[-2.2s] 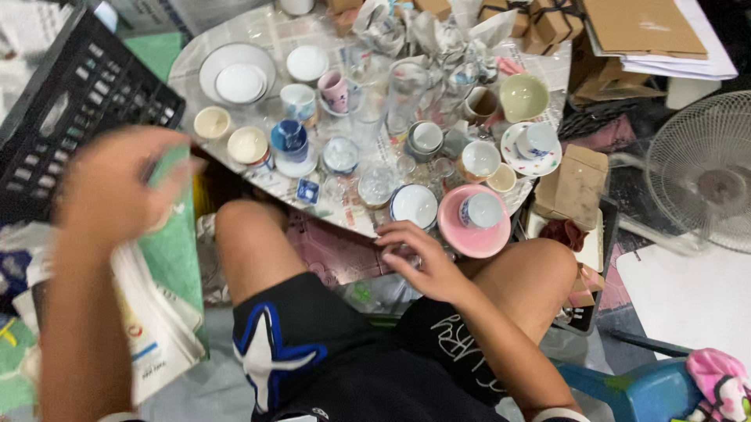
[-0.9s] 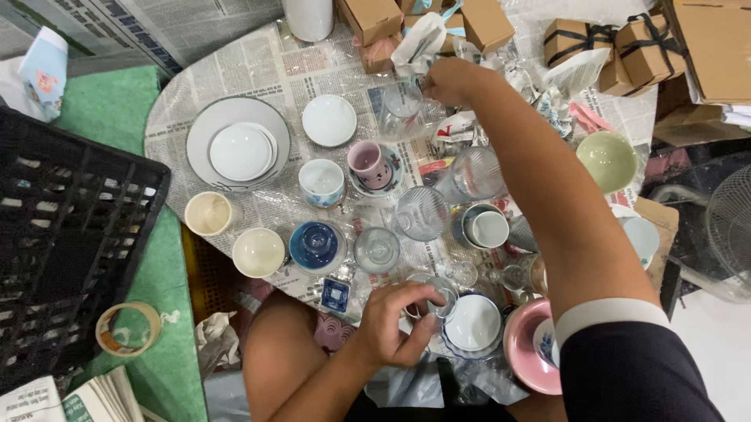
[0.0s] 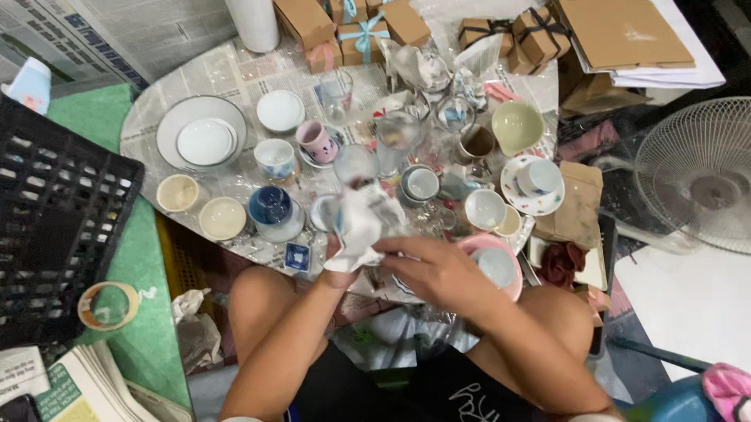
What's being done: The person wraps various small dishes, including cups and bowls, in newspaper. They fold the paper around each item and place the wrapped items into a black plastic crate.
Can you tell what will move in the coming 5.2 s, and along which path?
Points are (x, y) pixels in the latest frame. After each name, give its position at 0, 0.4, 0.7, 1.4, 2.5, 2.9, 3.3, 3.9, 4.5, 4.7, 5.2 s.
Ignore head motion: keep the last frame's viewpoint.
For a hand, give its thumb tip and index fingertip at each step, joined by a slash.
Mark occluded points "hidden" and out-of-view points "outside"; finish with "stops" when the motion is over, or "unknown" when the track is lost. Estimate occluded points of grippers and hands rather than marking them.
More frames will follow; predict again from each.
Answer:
newspaper sheet with blue banner: (366, 223) (414, 265) (414, 262) (381, 260) (416, 256) (404, 250) (377, 244) (396, 266) (397, 270) (395, 265) (404, 276)
small brown cup with white inside: hidden hidden hidden hidden hidden (411, 288) (479, 220) (505, 111) (505, 117) (507, 114) (529, 124)
left hand: (330, 232)/(368, 187) (390, 257)/(418, 227) (398, 248)/(419, 225) (370, 226)/(402, 212) (392, 251)/(405, 222) (391, 255)/(393, 218) (354, 220)/(366, 213) (375, 236)/(393, 231) (367, 237)/(390, 234) (364, 233)/(387, 229) (372, 218)/(397, 206)
right hand: (395, 275)/(385, 260) (427, 279)/(433, 245) (421, 287)/(426, 240) (426, 322)/(423, 294) (427, 287)/(435, 269) (425, 315)/(430, 297) (503, 249)/(504, 241) (504, 115)/(519, 117) (508, 115)/(516, 114) (508, 113)/(525, 110) (431, 266)/(439, 183)

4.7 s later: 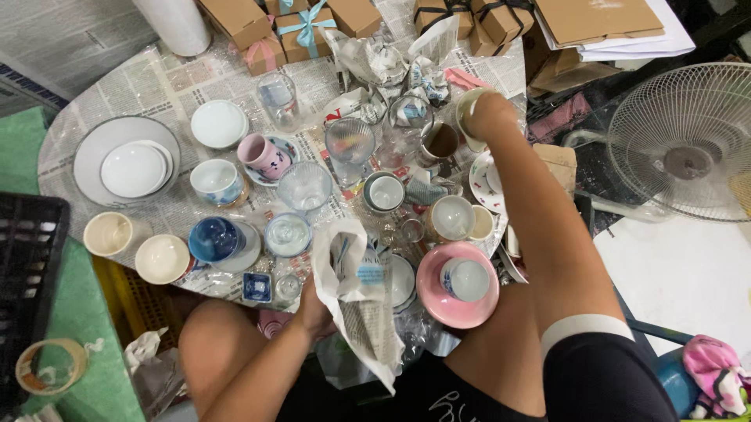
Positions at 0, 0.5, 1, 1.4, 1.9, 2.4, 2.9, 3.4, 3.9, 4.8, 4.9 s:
newspaper sheet with blue banner: (358, 293) (360, 321) (386, 293) (366, 318) (375, 345) (382, 296) (378, 337) (368, 335) (367, 349) (374, 349) (371, 366)
small brown cup with white inside: (468, 113) (486, 140) stops
left hand: (322, 263)/(348, 253) (322, 257)/(350, 237) (339, 387)/(324, 275) (317, 289)/(319, 280) (336, 288)/(319, 298) (338, 312)/(335, 282) (323, 307)/(329, 291) (306, 315)/(312, 317) (334, 370)/(326, 312) (328, 319)/(323, 311) (336, 331)/(331, 311)
right hand: (468, 112)/(485, 108) (387, 312)/(385, 225) (414, 285)/(444, 240) (407, 324)/(427, 260) (432, 296)/(427, 268) (446, 256)/(441, 264) (448, 293)/(434, 269) (452, 286)/(434, 290) (409, 335)/(433, 298) (416, 301)/(417, 292) (401, 316)/(401, 305)

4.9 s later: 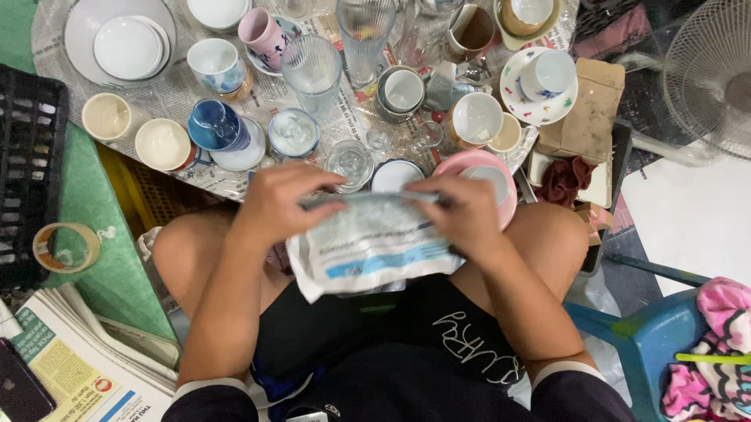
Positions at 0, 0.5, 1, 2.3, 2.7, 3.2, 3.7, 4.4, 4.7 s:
newspaper sheet with blue banner: (373, 243) (392, 243) (382, 240) (380, 208) (376, 250) (390, 237) (380, 185) (374, 192) (380, 195)
left hand: (340, 206)/(337, 185) (365, 227)/(357, 212) (369, 223)/(368, 211) (339, 195)/(350, 197) (365, 226)/(361, 211) (366, 245)/(361, 221) (361, 194)/(359, 181) (323, 184)/(347, 187) (337, 206)/(355, 187)
right hand: (408, 199)/(408, 187) (417, 187)/(416, 178) (414, 206)/(415, 186) (407, 190)/(407, 158) (396, 221)/(388, 211) (414, 201)/(404, 193) (396, 194)/(398, 174) (421, 213)/(395, 179) (399, 193)/(401, 149)

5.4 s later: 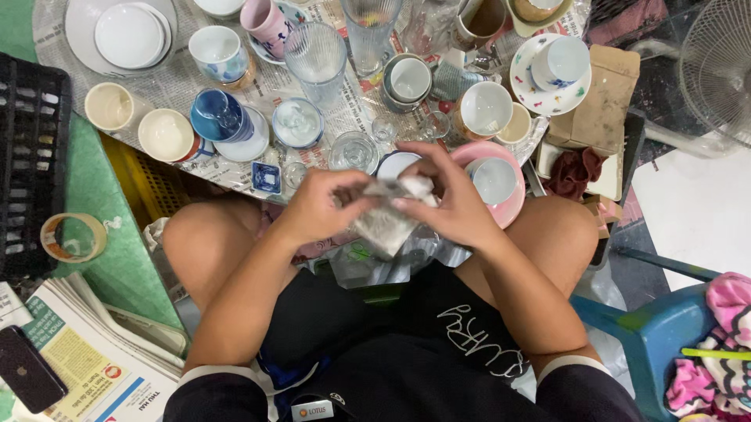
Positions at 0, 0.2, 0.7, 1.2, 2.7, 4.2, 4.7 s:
newspaper sheet with blue banner: (390, 215) (382, 186) (386, 211) (271, 252) hidden hidden hidden
left hand: (373, 203)/(377, 187) (362, 180)/(356, 168) (333, 204)/(358, 197) (231, 291)/(210, 257) outside (367, 186)/(366, 165) (355, 177)/(347, 152)
right hand: (396, 209)/(400, 151) (394, 202)/(393, 181) (393, 209)/(395, 177) (300, 231)/(288, 207) (172, 369)/(131, 330) outside outside

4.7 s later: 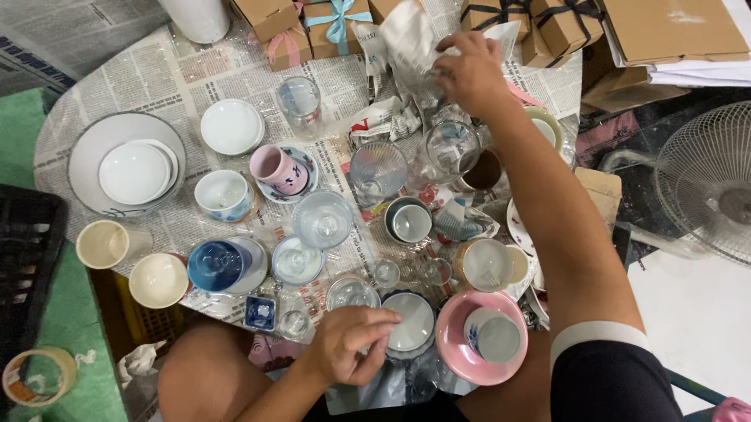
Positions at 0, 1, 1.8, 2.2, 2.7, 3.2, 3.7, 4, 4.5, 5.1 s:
newspaper sheet with photo and blue headline: (411, 49) (363, 337) (370, 315) (381, 301) (393, 390) (395, 345) (424, 335) (437, 334) (305, 307) (255, 288)
small tan glazed bowl: hidden (355, 335) (376, 326) (378, 330) (399, 406) hidden hidden hidden (495, 348) (408, 357)
left hand: (386, 335)/(383, 325) (319, 329)/(372, 293) (372, 356)/(379, 305) (336, 348)/(369, 321) outside/(388, 360) (389, 393)/(383, 348) (402, 396)/(381, 357) (389, 378)/(381, 359) (234, 303)/(219, 285) (179, 311)/(176, 287)
right hand: (438, 83)/(439, 74) (387, 396)/(395, 365) (412, 359)/(424, 353) (470, 301)/(462, 302) (415, 394)/(413, 383) (411, 379)/(421, 351) (417, 368)/(414, 352) (436, 349)/(444, 337) (503, 323)/(491, 306) (418, 323)/(415, 322)

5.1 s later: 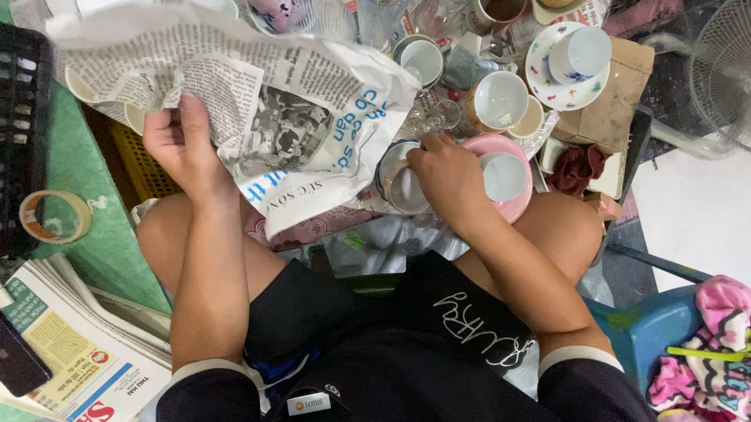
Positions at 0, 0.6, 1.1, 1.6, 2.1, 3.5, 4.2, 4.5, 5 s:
newspaper sheet with photo and blue headline: (264, 111) (288, 119) (230, 145) (372, 194) (393, 179) (363, 148) (389, 171) (380, 211) (401, 206)
small tan glazed bowl: (411, 185) (405, 188) (410, 163) stops
left hand: (191, 103)/(187, 88) (216, 108)/(209, 92) (248, 128)/(230, 102) (331, 169)/(337, 154) (359, 172)/(330, 135) (333, 156)/(328, 141) (300, 161)/(325, 153) (354, 201)/(347, 159) (361, 188)/(351, 180)
right hand: (422, 164)/(419, 165) (431, 168)/(431, 171) (447, 151)/(436, 125) (422, 209)/(416, 159) (453, 145)/(442, 138) (453, 144)/(457, 133) (450, 147)/(488, 92) (424, 200)/(451, 141) (477, 148)/(460, 144)

